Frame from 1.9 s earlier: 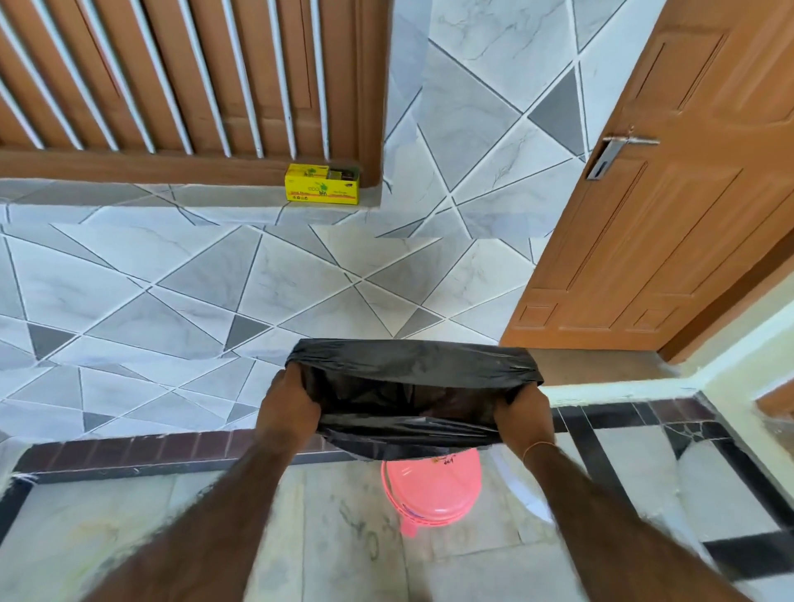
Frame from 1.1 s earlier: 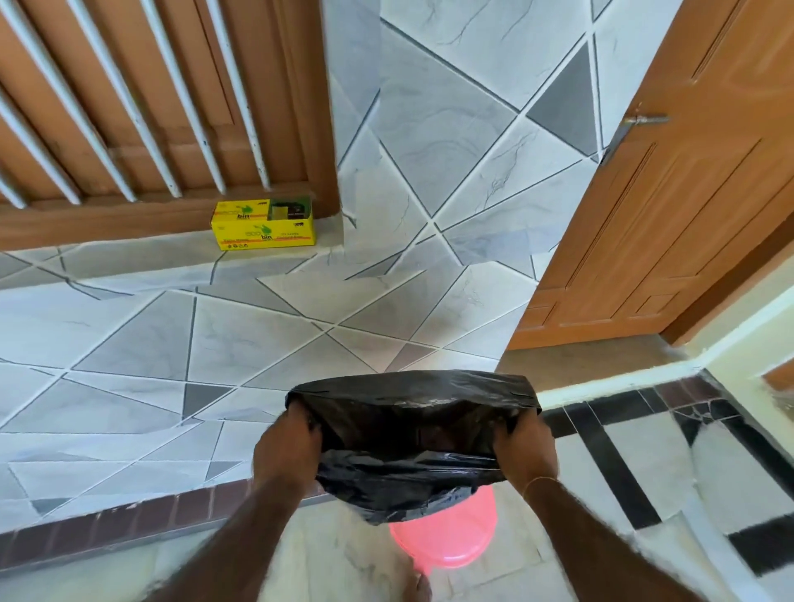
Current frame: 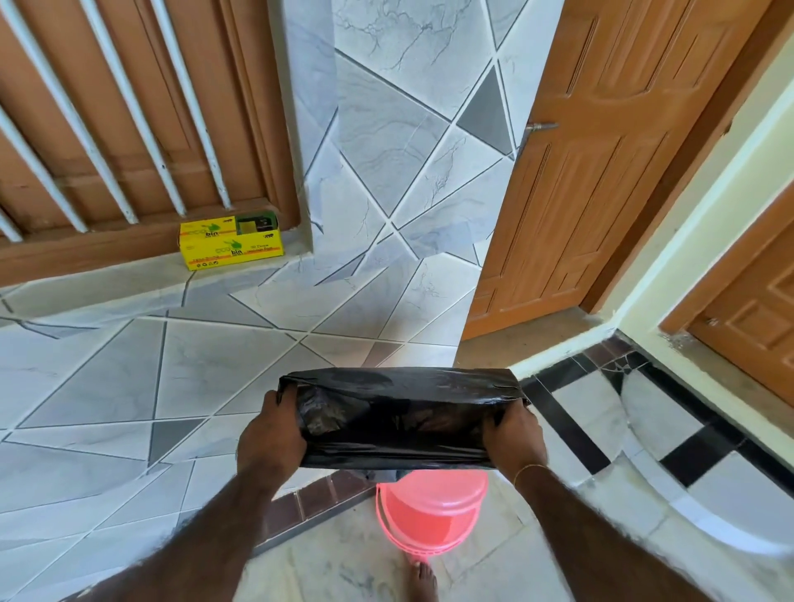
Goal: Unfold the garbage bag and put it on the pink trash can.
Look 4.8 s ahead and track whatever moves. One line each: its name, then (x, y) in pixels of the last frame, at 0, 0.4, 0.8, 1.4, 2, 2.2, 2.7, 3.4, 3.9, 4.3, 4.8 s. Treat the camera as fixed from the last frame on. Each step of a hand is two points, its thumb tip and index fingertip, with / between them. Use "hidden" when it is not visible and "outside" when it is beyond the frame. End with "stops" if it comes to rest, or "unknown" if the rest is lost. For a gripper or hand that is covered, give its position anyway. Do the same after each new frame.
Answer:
black garbage bag: (399, 418) (384, 430) (417, 453) (444, 478) (437, 475) (433, 466) (432, 483) (435, 502) (436, 493) (428, 485) (425, 473)
left hand: (299, 434)/(294, 391) (287, 437)/(278, 402) (325, 453)/(321, 424) (367, 492)/(369, 452) (376, 482)/(374, 454) (379, 475)/(376, 448) (379, 493)/(382, 458) (379, 505)/(382, 477) (383, 511)/(389, 472) (384, 511)/(383, 475) (385, 461)/(383, 454)
right hand: (491, 414)/(500, 409) (469, 418)/(480, 408) (493, 444)/(506, 438) (500, 466)/(515, 467) (486, 472)/(499, 467) (483, 469)/(491, 462) (478, 490)/(488, 486) (483, 507)/(496, 513) (450, 506)/(448, 488) (453, 467)/(457, 446) (452, 456)/(457, 446)

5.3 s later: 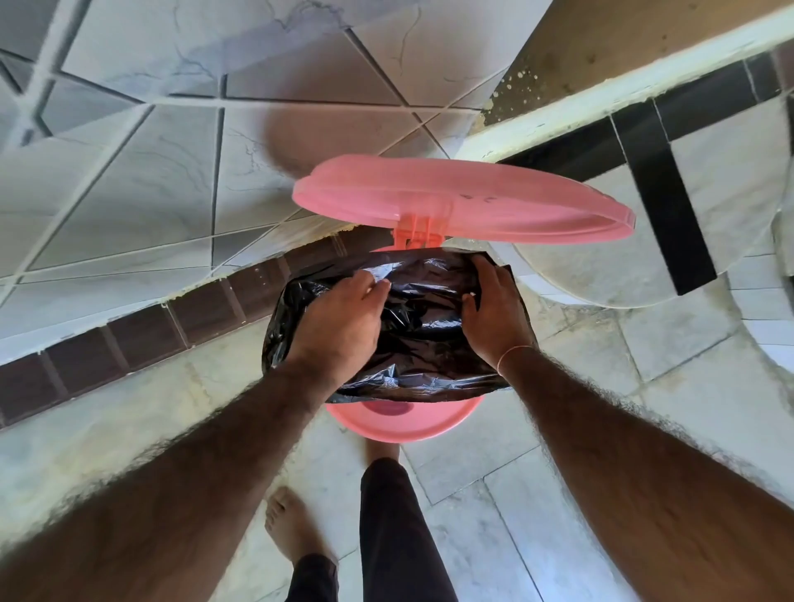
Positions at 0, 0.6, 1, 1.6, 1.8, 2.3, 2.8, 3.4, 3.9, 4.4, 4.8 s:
black garbage bag: (407, 325) (412, 327) (409, 336) (404, 331) (402, 337) (403, 346) (402, 342) (401, 343) (405, 342) (400, 345) (398, 343)
left hand: (365, 316)/(379, 282) (379, 275)/(367, 237) (345, 314)/(328, 273) (325, 371)/(301, 314) (329, 405)/(298, 344) (332, 426)/(319, 353) (317, 432)/(319, 427) (340, 418)/(342, 417) (291, 405)/(282, 374) (334, 403)/(315, 364) (357, 398)/(361, 385)
right hand: (470, 297)/(475, 257) (453, 296)/(467, 260) (463, 326)/(481, 313) (464, 364)/(498, 331) (457, 391)/(502, 351) (452, 430)/(478, 393) (484, 453)/(476, 445) (469, 468)/(458, 450) (490, 443)/(484, 427) (472, 392)/(466, 390) (457, 367)/(455, 382)

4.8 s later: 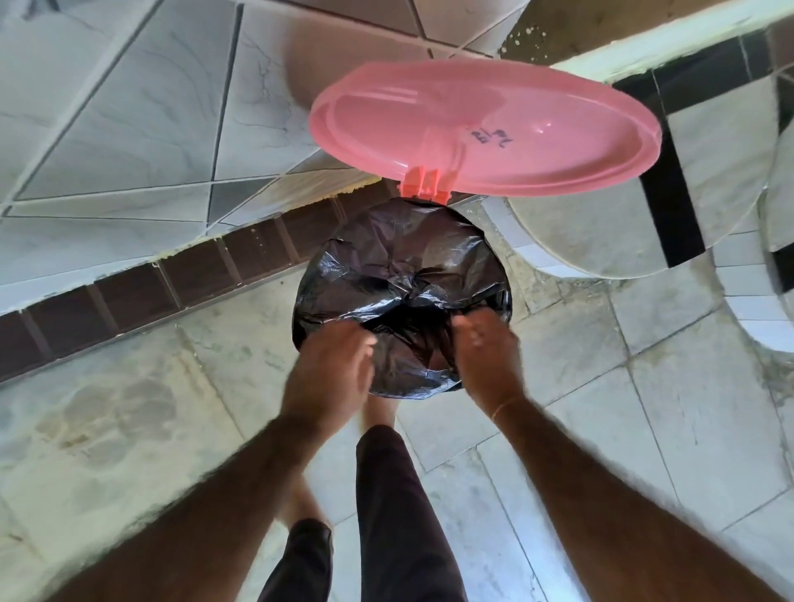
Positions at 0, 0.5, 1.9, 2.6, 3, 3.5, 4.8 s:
left hand: (364, 349)/(367, 337) (368, 357)/(372, 347) (330, 307)/(342, 243) (405, 379)/(389, 377) (393, 322)/(392, 319) (363, 302)/(369, 285) (332, 229)/(327, 222)
right hand: (464, 321)/(461, 335) (431, 254)/(430, 263) (493, 266)/(476, 297) (404, 244)/(403, 235) (421, 258)/(415, 262) (422, 316)/(423, 280) (508, 230)/(505, 242)

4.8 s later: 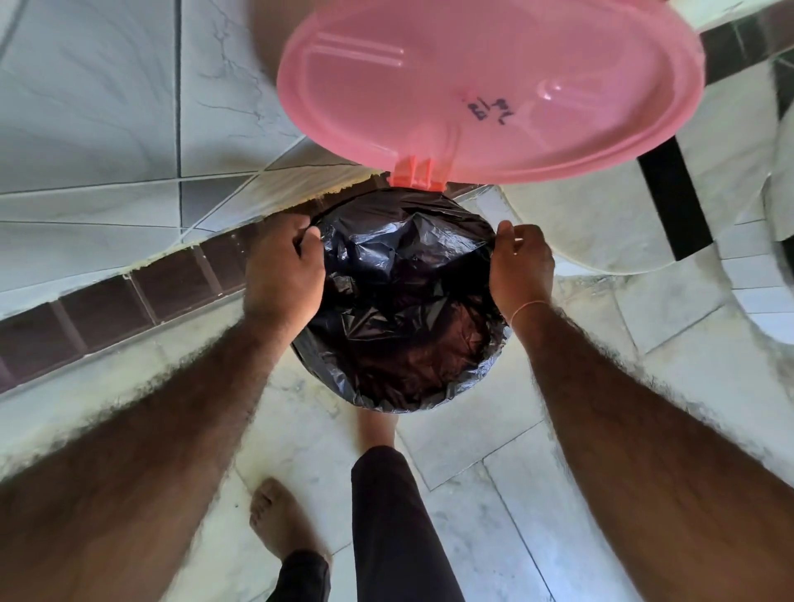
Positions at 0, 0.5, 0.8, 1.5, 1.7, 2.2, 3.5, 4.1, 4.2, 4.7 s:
left hand: (313, 226)/(309, 220) (313, 357)/(301, 352) (307, 353)/(307, 351) (326, 379)/(343, 384) (305, 367)/(319, 380) (306, 293)/(289, 273) (302, 322)/(293, 265) (302, 327)/(292, 268) (302, 327)/(292, 266) (308, 308)/(296, 257)
right hand: (508, 222)/(505, 236) (497, 360)/(471, 363) (513, 359)/(471, 362) (478, 384)/(428, 390) (484, 381)/(431, 389) (531, 286)/(509, 307) (427, 252)/(425, 253) (414, 329)/(422, 322) (405, 305)/(397, 303) (463, 281)/(471, 257)

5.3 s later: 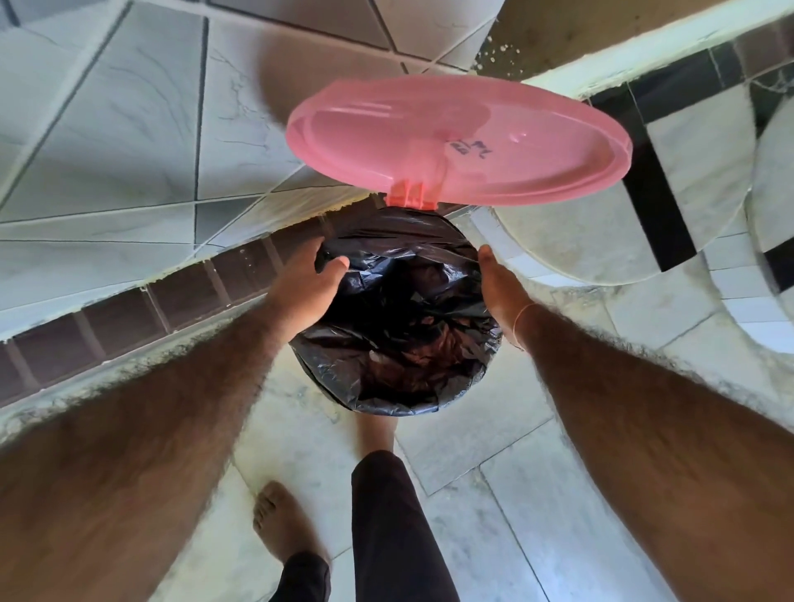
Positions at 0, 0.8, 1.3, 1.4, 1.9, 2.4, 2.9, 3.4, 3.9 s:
left hand: (345, 254)/(329, 238) (361, 304)/(367, 246) (350, 305)/(355, 270) (352, 302)/(360, 277) (371, 249)/(358, 209) (307, 260)/(306, 290) (302, 336)/(303, 319) (323, 399)/(336, 388) (315, 383)/(328, 363)
right hand: (484, 244)/(472, 267) (407, 291)/(409, 249) (421, 283)/(420, 259) (428, 271)/(423, 253) (440, 232)/(448, 242) (488, 247)/(475, 269) (501, 331)/(489, 340) (456, 393)/(426, 384) (447, 388)/(406, 382)

